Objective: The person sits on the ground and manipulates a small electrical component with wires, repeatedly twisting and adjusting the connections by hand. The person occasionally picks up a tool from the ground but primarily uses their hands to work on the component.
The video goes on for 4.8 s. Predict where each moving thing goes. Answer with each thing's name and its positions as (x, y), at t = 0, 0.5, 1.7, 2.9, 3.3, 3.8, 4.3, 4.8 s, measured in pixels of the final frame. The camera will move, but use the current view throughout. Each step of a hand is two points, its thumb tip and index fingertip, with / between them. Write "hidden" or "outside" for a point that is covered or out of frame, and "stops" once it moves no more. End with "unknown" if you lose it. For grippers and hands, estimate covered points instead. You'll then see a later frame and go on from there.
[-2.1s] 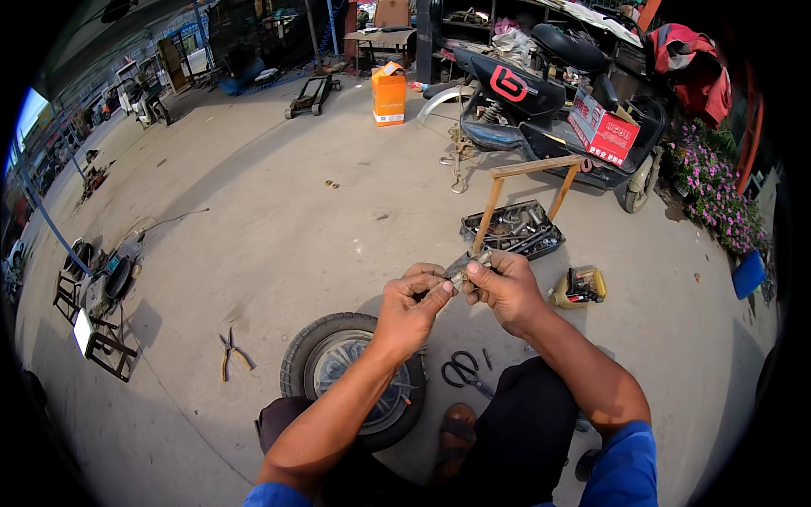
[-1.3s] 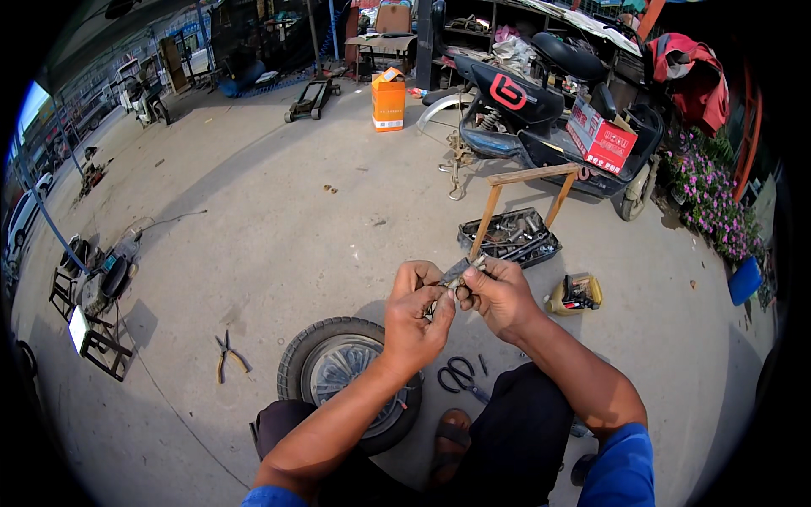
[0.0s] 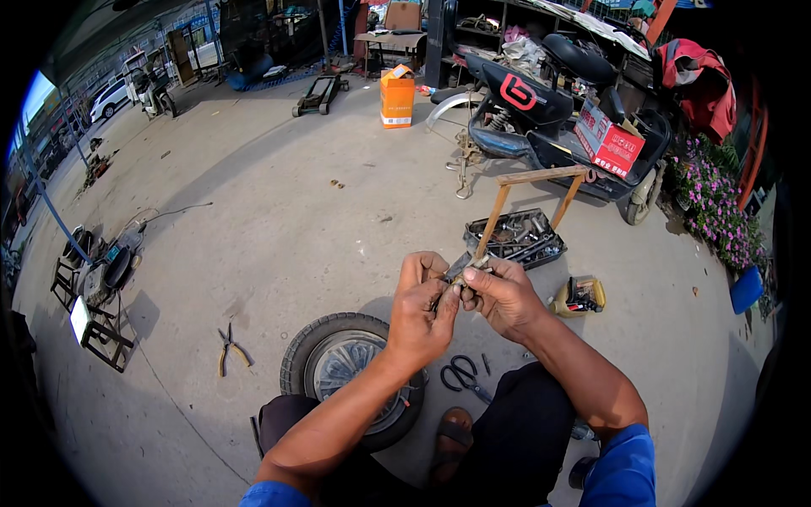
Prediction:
wire harness with connectors: (464, 278) (467, 270) (471, 269) (471, 267) (469, 269) (469, 268) (481, 262) (479, 256)
left hand: (458, 290)/(455, 294) (461, 284)/(460, 288) (463, 287)/(456, 290) (453, 272)/(452, 276) (459, 284)/(446, 287) (460, 283)/(447, 288) (468, 274)/(459, 280) (465, 273)/(457, 272)
right hand: (470, 272)/(465, 276) (480, 261)/(472, 262) (485, 257)/(475, 262) (491, 249)/(476, 256) (490, 249)/(476, 255) (488, 251)/(475, 255) (495, 248)/(486, 250) (492, 250)/(479, 248)

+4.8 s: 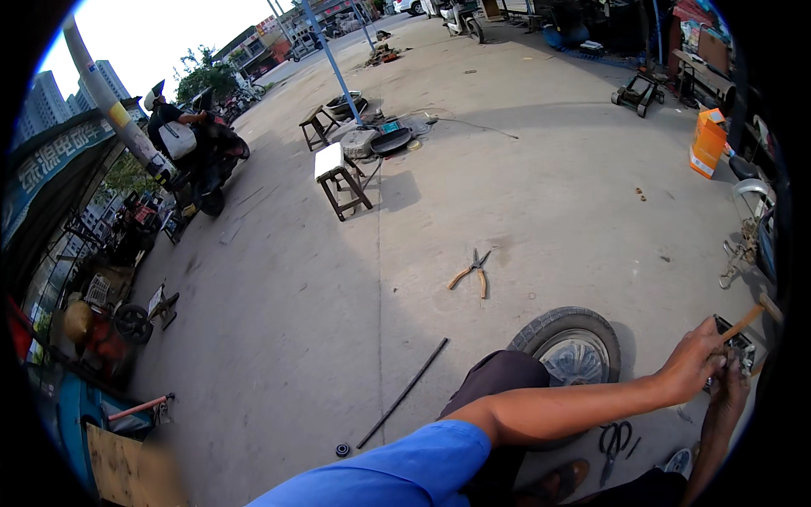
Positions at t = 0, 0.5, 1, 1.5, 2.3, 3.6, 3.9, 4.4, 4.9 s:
right hand: (736, 358)/(728, 349) (733, 363)/(728, 354) (735, 360)/(727, 356) (738, 357)/(732, 354) (723, 362)/(719, 351) (729, 366)/(723, 358) (722, 368)/(721, 362) (718, 367)/(719, 361) (736, 365)/(729, 361)

